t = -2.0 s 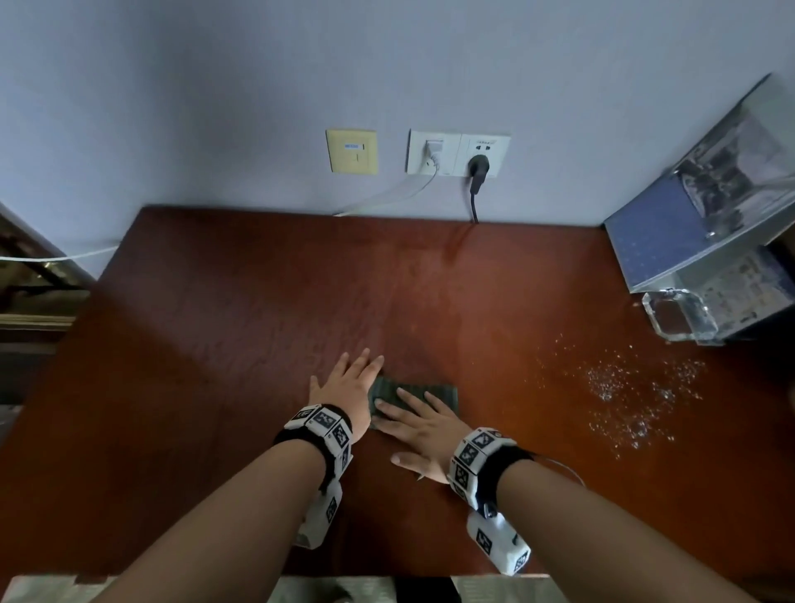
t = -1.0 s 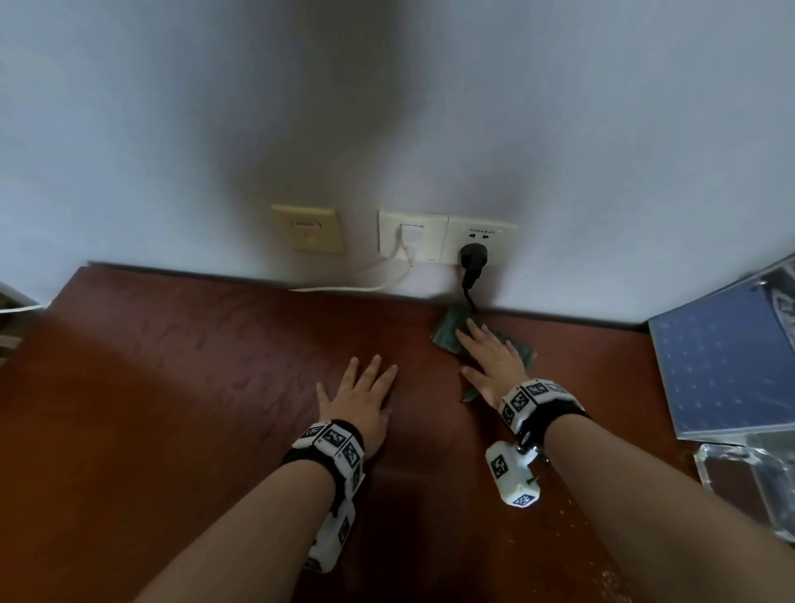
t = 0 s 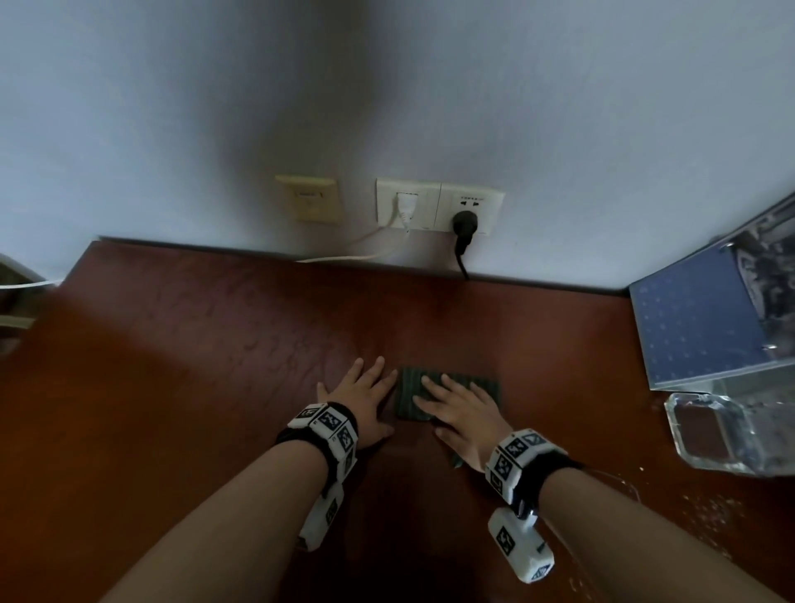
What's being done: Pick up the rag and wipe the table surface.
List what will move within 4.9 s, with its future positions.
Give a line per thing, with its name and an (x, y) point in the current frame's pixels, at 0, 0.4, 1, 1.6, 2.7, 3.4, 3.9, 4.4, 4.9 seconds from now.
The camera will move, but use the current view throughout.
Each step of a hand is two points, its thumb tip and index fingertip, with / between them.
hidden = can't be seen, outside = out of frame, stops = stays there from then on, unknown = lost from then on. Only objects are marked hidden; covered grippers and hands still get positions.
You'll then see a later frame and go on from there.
dark green rag: (447, 395) (438, 422) (458, 353) (445, 452) (439, 424) (423, 562) (448, 504) (428, 553) outside
left hand: (392, 432)/(394, 373) (384, 465)/(389, 386) (387, 465)/(393, 382) (385, 463)/(389, 388) (361, 529)/(379, 425) (341, 537)/(366, 466) (341, 572)/(348, 493) (343, 587)/(352, 499) outside/(352, 541)
right hand: (437, 426)/(412, 393) (441, 448)/(411, 417) (433, 371)/(429, 333) (419, 483)/(404, 434) (404, 460)/(405, 402) (412, 584)/(374, 542) (467, 496)/(435, 463) (399, 579)/(390, 519) outside

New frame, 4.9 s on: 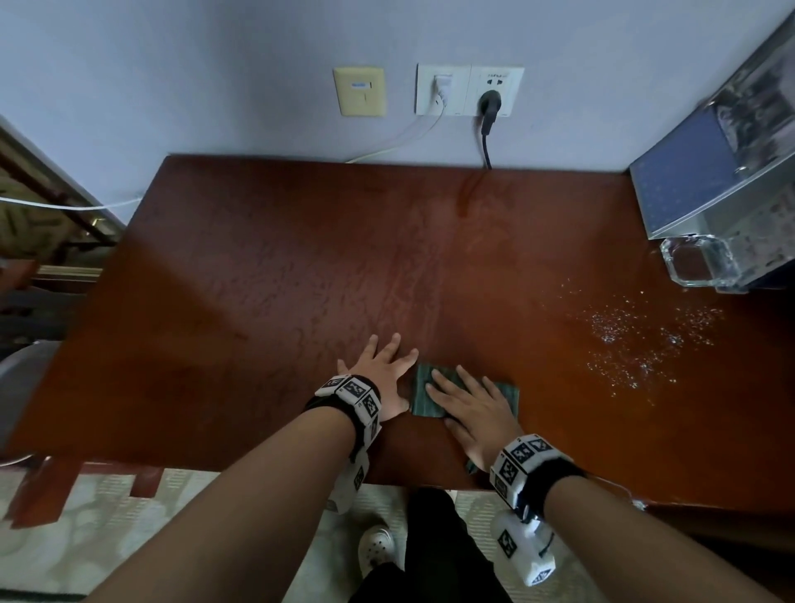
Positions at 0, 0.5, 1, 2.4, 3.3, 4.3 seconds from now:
dark green rag: (463, 395) (467, 391) (445, 343) (399, 438) (470, 352) (494, 208)
left hand: (407, 404)/(416, 351) (398, 427)/(407, 368) (395, 421)/(386, 357) (345, 396)/(357, 355) (415, 360)/(420, 322) (466, 249)/(449, 216)
right hand: (445, 414)/(425, 379) (477, 375)/(450, 349) (421, 357)/(418, 320) (379, 468)/(359, 429) (450, 369)/(439, 338) (491, 215)/(468, 197)

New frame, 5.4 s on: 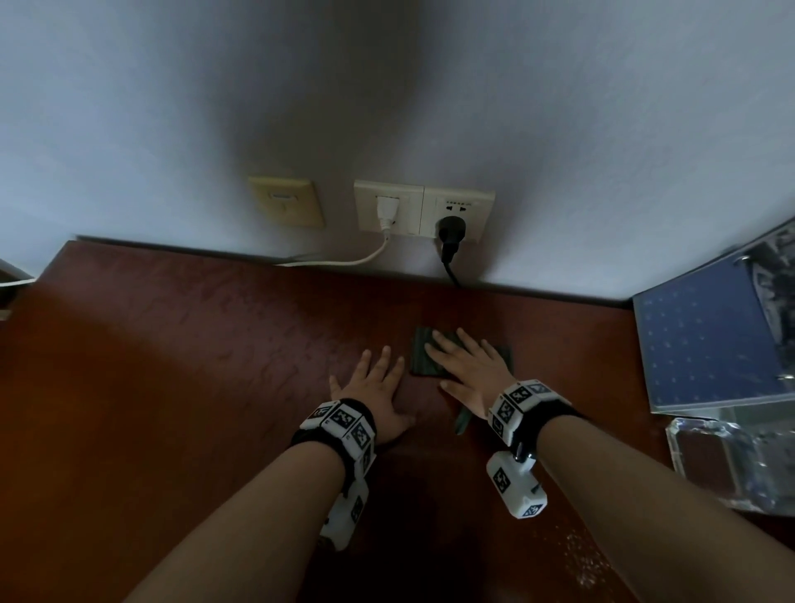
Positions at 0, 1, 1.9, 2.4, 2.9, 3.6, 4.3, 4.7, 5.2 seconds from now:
dark green rag: (457, 357) (470, 342) (444, 477) (448, 510) (460, 417) (447, 565) outside (459, 524) (440, 592)
left hand: (416, 423)/(402, 358) (402, 483)/(406, 374) (395, 527)/(398, 418) (369, 580)/(395, 448) (375, 598)/(394, 449) outside/(379, 500) outside/(374, 560) outside/(375, 561) outside/(371, 565)
right hand: (441, 384)/(425, 343) (449, 376)/(447, 328) (442, 507)/(409, 465) (447, 505)/(428, 488) (433, 448)/(436, 391) (436, 597)/(406, 545) outside (447, 558)/(429, 487) outside/(398, 561)

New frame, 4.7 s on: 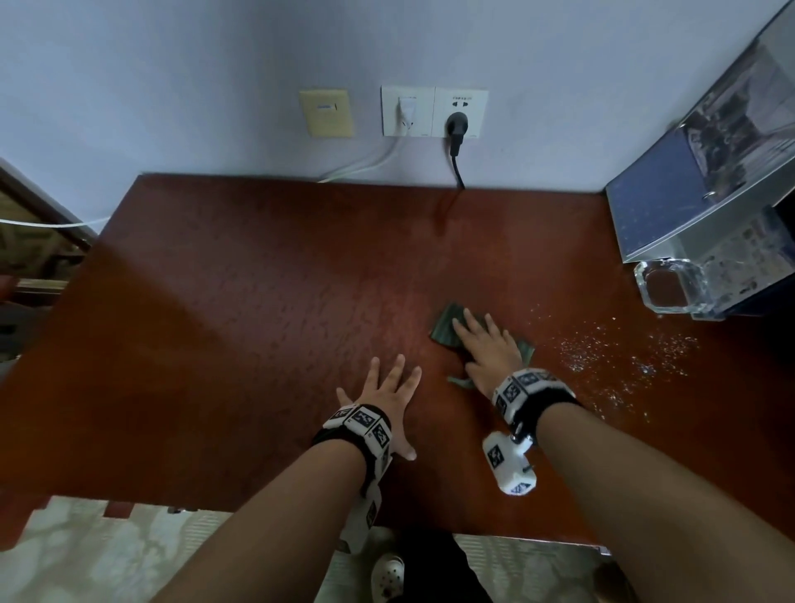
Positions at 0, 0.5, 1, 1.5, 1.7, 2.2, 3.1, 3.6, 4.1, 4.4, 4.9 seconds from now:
dark green rag: (478, 339) (468, 379) (459, 427) (453, 486) (458, 426) (458, 434) (460, 510) (451, 406) (460, 331) (471, 286) (515, 221)
left hand: (412, 463)/(417, 372) (410, 463)/(413, 376) (410, 460)/(406, 393) (381, 513)/(400, 413) (380, 514)/(401, 413) (379, 513)/(400, 414) (378, 512)/(399, 416) (396, 457)/(401, 377) (419, 366)/(421, 309) (436, 332)/(440, 284) (460, 279)/(456, 236)
right hand: (472, 364)/(453, 318) (446, 412)/(435, 363) (448, 450)/(423, 412) (456, 493)/(428, 453) (468, 419)/(445, 394) (444, 467)/(421, 425) (481, 534)/(422, 503) (438, 423)/(418, 398) (448, 348)/(426, 330) (464, 299)/(443, 282) (506, 230)/(491, 211)

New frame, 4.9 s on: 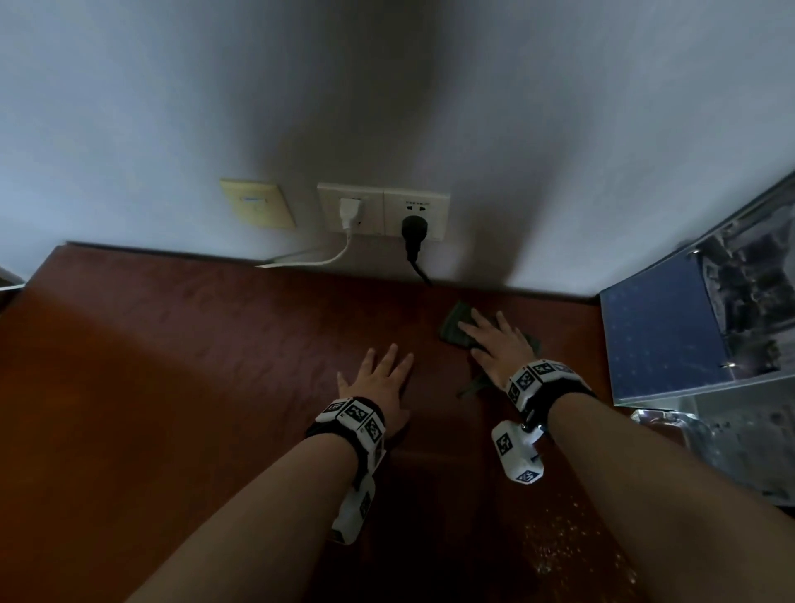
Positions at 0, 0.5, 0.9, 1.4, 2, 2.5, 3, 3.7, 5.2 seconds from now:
dark green rag: (484, 337) (502, 321) (486, 375) (513, 321) (482, 387) (476, 464) (498, 370) (468, 489) (468, 542)
left hand: (409, 414)/(411, 354) (438, 403)/(427, 342) (426, 434)/(429, 354) (407, 455)/(428, 358) (408, 452)/(423, 367) (406, 512)/(420, 416) (408, 528)/(417, 421) (405, 523)/(417, 429) (383, 585)/(388, 488)
right hand: (472, 349)/(457, 320) (486, 337)/(475, 303) (491, 383)/(462, 372) (502, 332)/(499, 298) (464, 411)/(448, 374) (469, 470)/(436, 446) (513, 375)/(493, 340) (453, 510)/(426, 473) (445, 569)/(427, 514)

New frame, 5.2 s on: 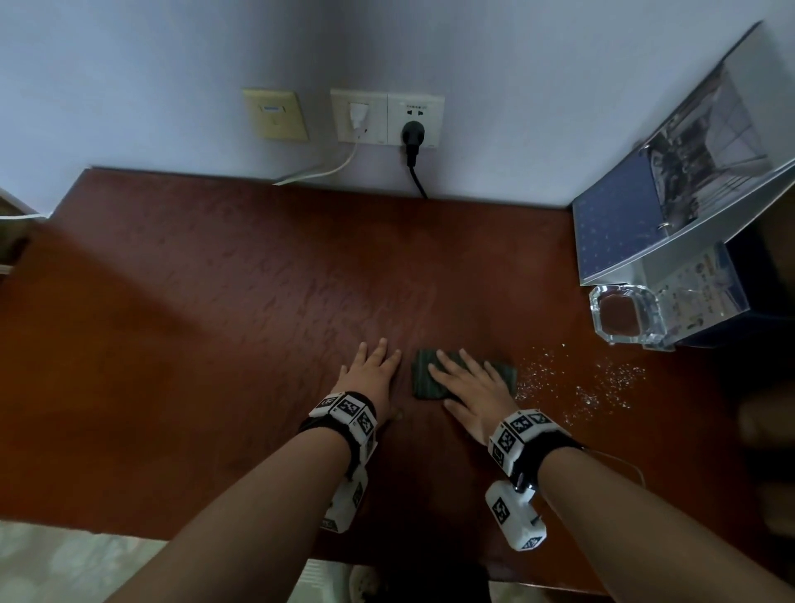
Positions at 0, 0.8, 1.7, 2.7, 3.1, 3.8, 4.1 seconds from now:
dark green rag: (462, 375) (470, 334) (447, 461) (444, 440) (438, 528) (447, 460) (446, 517)
left hand: (396, 413)/(397, 348) (382, 461)/(403, 372) (387, 504)/(395, 404) (388, 510)/(386, 412) (376, 537)/(389, 437) stops
right hand: (445, 396)/(430, 359) (481, 338)/(460, 307) (447, 484)/(416, 442) (422, 469)/(411, 422) (451, 555)/(405, 514) (416, 489)/(412, 439) (433, 547)/(406, 508)

